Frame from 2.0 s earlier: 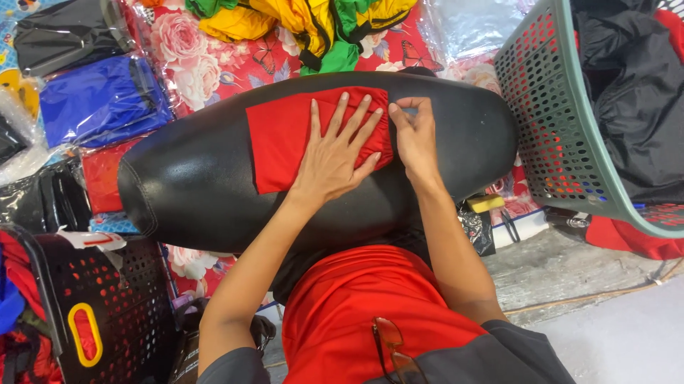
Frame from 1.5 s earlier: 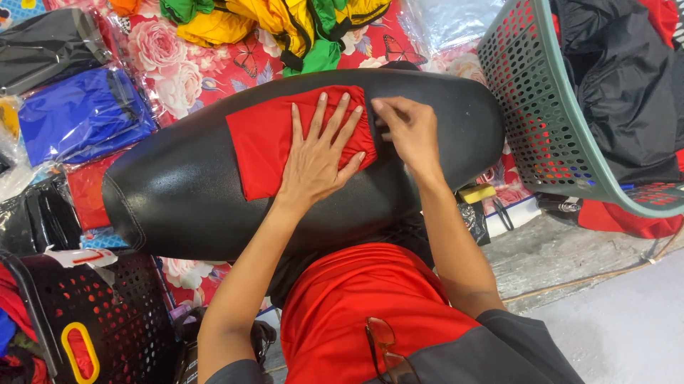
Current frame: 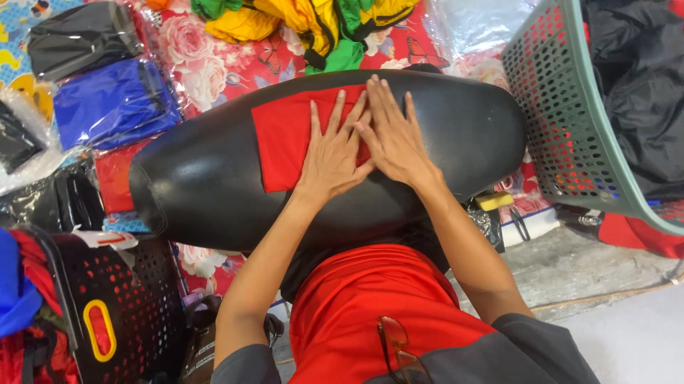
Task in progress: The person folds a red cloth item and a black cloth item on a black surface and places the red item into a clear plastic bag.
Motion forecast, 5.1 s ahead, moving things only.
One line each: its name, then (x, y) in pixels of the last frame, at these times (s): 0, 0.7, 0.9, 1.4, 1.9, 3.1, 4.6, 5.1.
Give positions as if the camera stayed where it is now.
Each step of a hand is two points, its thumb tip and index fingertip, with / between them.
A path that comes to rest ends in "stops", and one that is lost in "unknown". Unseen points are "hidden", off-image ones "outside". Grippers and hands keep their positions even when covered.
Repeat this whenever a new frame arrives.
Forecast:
left hand: (378, 155)/(375, 105) (311, 124)/(301, 93) (294, 121)/(282, 93) (290, 106)/(275, 78) (385, 145)/(381, 98) (252, 123)/(231, 102) unknown
right hand: (358, 124)/(370, 83) (366, 121)/(363, 90) (369, 121)/(362, 91) (369, 124)/(364, 89) (369, 129)/(362, 93) (370, 128)/(363, 92) (476, 42)/(465, 64) (472, 50)/(474, 47)

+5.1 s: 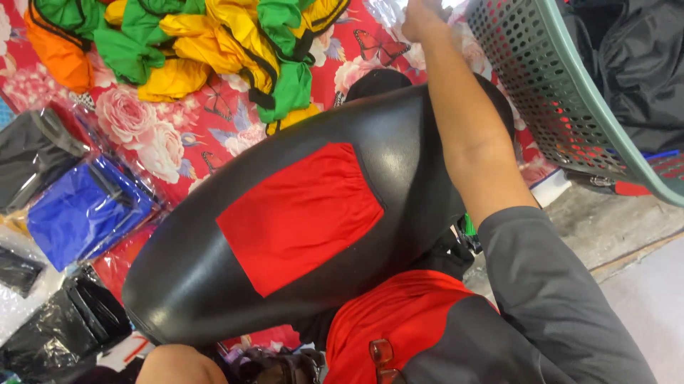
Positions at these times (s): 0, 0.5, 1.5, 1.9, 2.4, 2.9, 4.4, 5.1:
clear plastic bag: (411, 11) (405, 2) (340, 31) (133, 188) (134, 188) (157, 166) (165, 350) (145, 377)
right hand: (410, 24)/(412, 18) (394, 20)/(396, 8) outside (143, 200)/(137, 189) (100, 198)/(93, 202) (178, 136)/(159, 128) (233, 339)/(215, 300) (240, 339)/(232, 296)

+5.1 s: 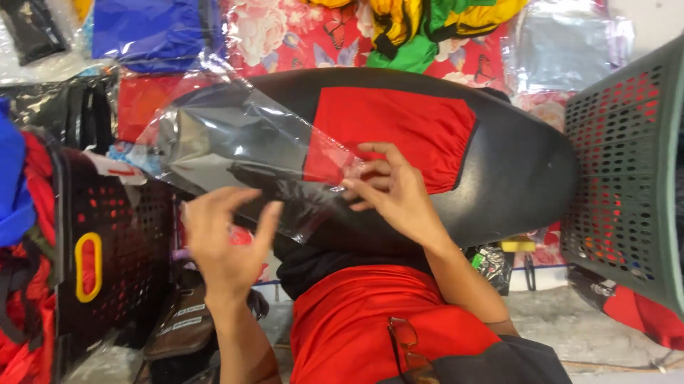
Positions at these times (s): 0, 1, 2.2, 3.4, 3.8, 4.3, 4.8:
red cloth with black elastic trim: (391, 139) (391, 139) (454, 159) (461, 168) (474, 224) (452, 225) (461, 243)
clear plastic bag: (246, 155) (273, 148) (272, 155) stops
left hand: (273, 194)/(249, 195) (335, 201)/(333, 187) (490, 223)/(529, 212) (472, 243)/(489, 227) (355, 172)/(412, 190) (409, 214)/(412, 205) (401, 219)/(412, 218)
right hand: (354, 180)/(364, 146) (464, 153)/(465, 121) (516, 179)/(507, 170) (506, 196)/(491, 190) (540, 259)/(533, 217) (525, 251)/(515, 233) (528, 245)/(516, 240)

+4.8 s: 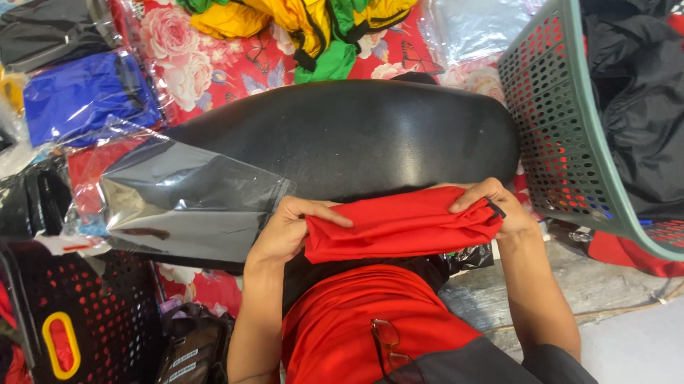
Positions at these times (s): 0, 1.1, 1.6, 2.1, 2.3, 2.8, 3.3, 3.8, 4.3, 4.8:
red cloth with black elastic trim: (401, 225) (397, 201) (401, 193) (419, 201) (412, 205) (359, 211) (353, 203) (346, 201) (331, 208) (321, 220)
clear plastic bag: (182, 195) (167, 200) (188, 188) (206, 187) (199, 188) (194, 182) (186, 186) (182, 186) (180, 183) (177, 183)
left hand: (332, 220)/(342, 216) (270, 206)/(264, 187) (281, 158)/(279, 148) (304, 214)/(297, 185) (292, 209)/(291, 199) (262, 205)/(263, 193) (258, 198)/(257, 194) (255, 194)/(252, 192) (265, 190)/(262, 189) (257, 189)/(254, 187)
right hand: (464, 207)/(452, 206) (459, 196)/(454, 185) (467, 193)/(462, 178) (484, 194)/(475, 186) (478, 195)/(469, 189) (418, 201)/(410, 190) (412, 201)/(401, 188) (404, 206)/(393, 194) (379, 214)/(372, 200) (358, 228)/(353, 213)

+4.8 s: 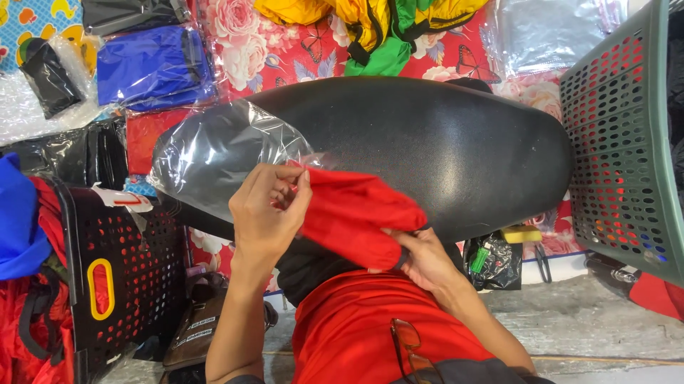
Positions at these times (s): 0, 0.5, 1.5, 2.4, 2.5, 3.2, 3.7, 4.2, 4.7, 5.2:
red cloth with black elastic trim: (356, 215) (386, 212) (364, 185) (359, 194) (358, 195) (365, 199) (349, 191) (359, 179) (346, 170) (362, 161)
clear plastic bag: (233, 158) (277, 146) (257, 142) (256, 141) (257, 141) (279, 150) (260, 149) (289, 142) (298, 146) (315, 139)
left hand: (304, 175)/(302, 172) (330, 189)/(331, 189) (324, 185)/(328, 140) (294, 160)/(283, 145) (302, 155)/(287, 145) (330, 192)/(330, 197) (322, 189)/(318, 188) (322, 188)/(316, 200) (357, 197)/(351, 205) (358, 165)/(364, 156)
right hand: (391, 229)/(388, 213) (411, 219)/(406, 205) (394, 215)/(395, 193) (398, 210)/(400, 183) (396, 211)/(397, 184) (393, 217)/(396, 196) (387, 220)/(389, 194) (393, 211)/(389, 193) (384, 208)/(386, 180) (392, 193)/(392, 167)

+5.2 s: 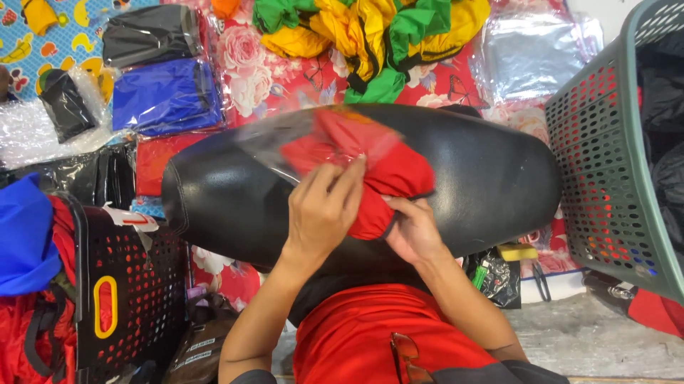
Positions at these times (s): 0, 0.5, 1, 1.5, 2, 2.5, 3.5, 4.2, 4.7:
red cloth with black elastic trim: (361, 171) (375, 165) (386, 151) (406, 150) (374, 159) (377, 145) (353, 153) (366, 145) (349, 169)
clear plastic bag: (318, 145) (338, 135) (366, 139) (401, 136) (355, 149) (365, 136) (348, 143) (360, 136) (328, 158)
left hand: (358, 171)/(363, 162) (378, 191)/(384, 182) (400, 186)/(400, 185) (429, 246)/(434, 225) (402, 206)/(401, 206) (410, 205)/(399, 185) (364, 218)/(340, 210) (344, 206)/(342, 211) (379, 285)/(383, 287)
right hand: (390, 202)/(389, 177) (409, 212)/(411, 196) (424, 174)/(416, 179) (461, 212)/(451, 212) (432, 186)/(419, 182) (428, 167)/(423, 180) (386, 198)/(396, 176) (398, 192)/(414, 170) (405, 226)/(428, 173)

